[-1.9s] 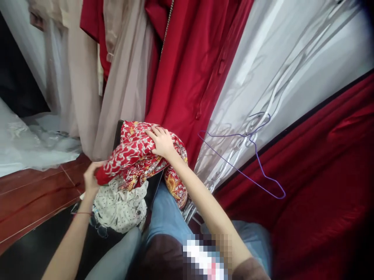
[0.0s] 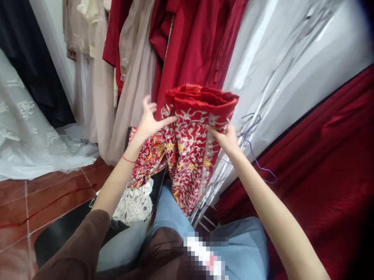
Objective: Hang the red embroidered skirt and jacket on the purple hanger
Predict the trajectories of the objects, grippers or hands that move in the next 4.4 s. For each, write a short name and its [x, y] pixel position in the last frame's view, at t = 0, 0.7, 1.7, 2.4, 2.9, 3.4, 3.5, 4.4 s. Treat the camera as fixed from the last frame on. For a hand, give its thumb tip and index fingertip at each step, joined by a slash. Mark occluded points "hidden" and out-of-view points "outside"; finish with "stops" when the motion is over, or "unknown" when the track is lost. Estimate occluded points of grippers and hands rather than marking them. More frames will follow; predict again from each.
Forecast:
red embroidered skirt: [194, 148] [224, 194] [218, 199] [222, 202] [227, 203] [225, 207] [226, 206] [220, 200]
purple wire hanger: [250, 148] [250, 148] [250, 148] [237, 152] stops
left hand: [176, 119]/[159, 96] [223, 161]/[216, 165] [230, 164]/[223, 161] [227, 173]/[222, 173] [227, 174]/[221, 174] [230, 177]/[220, 162] [231, 178]/[221, 161] [198, 166]/[196, 167]
right hand: [207, 125]/[210, 128] [243, 180]/[239, 166] [254, 191]/[257, 182] [269, 183]/[263, 172] unknown

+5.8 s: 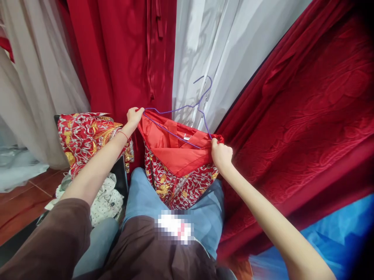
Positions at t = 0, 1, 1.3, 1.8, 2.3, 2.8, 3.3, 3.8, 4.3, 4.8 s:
red embroidered skirt: [178, 162] [185, 163] [185, 163] [184, 164] [183, 163] [180, 164] [181, 164] [187, 161] [188, 160] [190, 158]
purple wire hanger: [184, 122] [191, 126] [192, 125] [195, 124] [196, 116] [194, 114] [198, 113] stops
left hand: [143, 109]/[141, 112] [165, 105]/[163, 111] [159, 111]/[158, 116] [163, 125]/[169, 117] [169, 125]/[167, 124] [166, 119]/[164, 122] [166, 119]/[164, 122] [167, 118]/[166, 119] [166, 124]/[162, 117] [164, 169]/[164, 169]
right hand: [216, 144]/[215, 143] [224, 143]/[222, 142] [228, 142]/[228, 137] [215, 150]/[213, 138] [181, 138]/[176, 131] [173, 129]/[168, 129] [169, 93]/[174, 92] [170, 159]/[170, 163] [163, 162]/[165, 166] [166, 167]/[167, 171]

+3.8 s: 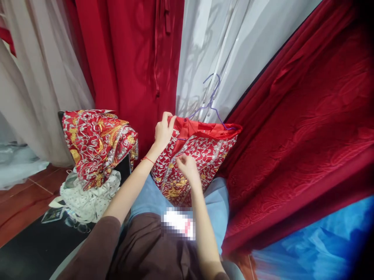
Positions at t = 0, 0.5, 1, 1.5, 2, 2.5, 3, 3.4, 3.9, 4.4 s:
left hand: [174, 117]/[172, 118] [174, 122]/[170, 116] [169, 168]/[169, 168] [174, 167]/[174, 168] [174, 172]/[175, 175] [160, 133]/[155, 131] [163, 115]/[163, 121] [162, 114]/[162, 117] [164, 117]/[164, 125] [168, 122]/[167, 125]
right hand: [176, 157]/[176, 162] [168, 160]/[170, 164] [172, 166]/[173, 169] [178, 150]/[177, 151] [190, 129]/[188, 132] [224, 135]/[227, 129] [236, 127]/[231, 129] [227, 117]/[225, 123] [219, 132]/[221, 124] [182, 119]/[181, 116]

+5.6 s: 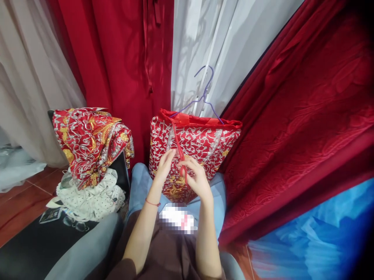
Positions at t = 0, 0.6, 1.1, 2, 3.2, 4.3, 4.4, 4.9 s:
left hand: [173, 150]/[177, 151] [173, 146]/[173, 146] [178, 146]/[176, 148] [173, 155]/[173, 151] [152, 146]/[152, 145] [152, 125]/[151, 126] [165, 128]/[162, 126] [171, 114]/[171, 120]
right hand: [183, 169]/[176, 167] [199, 160]/[194, 155] [185, 159]/[181, 159] [175, 148]/[175, 149] [173, 148]/[175, 147] [194, 127]/[195, 128] [183, 131]/[185, 130] [179, 117]/[177, 122]

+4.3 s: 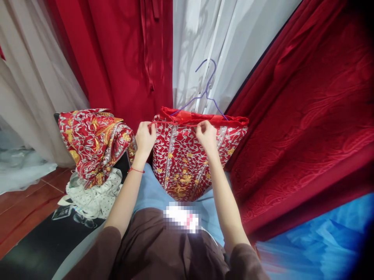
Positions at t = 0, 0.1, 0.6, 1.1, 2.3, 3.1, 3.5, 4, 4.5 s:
left hand: [153, 125]/[153, 125] [166, 127]/[164, 125] [172, 112]/[173, 118] [166, 127]/[168, 131] [178, 128]/[177, 131] [160, 116]/[160, 117] [165, 115]/[167, 109] [160, 109]/[163, 109] [159, 115]/[159, 103]
right hand: [197, 125]/[197, 126] [186, 129]/[188, 129] [180, 116]/[179, 120] [186, 124]/[185, 126] [179, 128]/[177, 128] [195, 121]/[194, 118] [205, 122]/[207, 118] [238, 122]/[236, 123] [232, 120]/[234, 113]

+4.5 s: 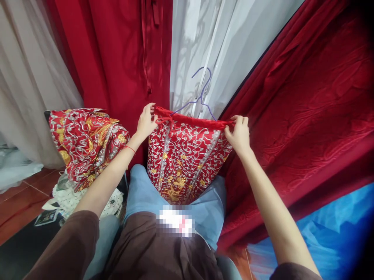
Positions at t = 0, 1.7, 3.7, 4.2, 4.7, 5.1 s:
red and gold embroidered jacket: [85, 143] [117, 124] [175, 109] [155, 108] [139, 132] [168, 108]
left hand: [156, 117]/[156, 106] [127, 147]/[125, 141] [189, 93]/[187, 104] [168, 110]/[155, 87] [147, 110]/[145, 106] [139, 98]/[140, 94]
right hand: [226, 126]/[229, 119] [166, 84]/[164, 92] unknown

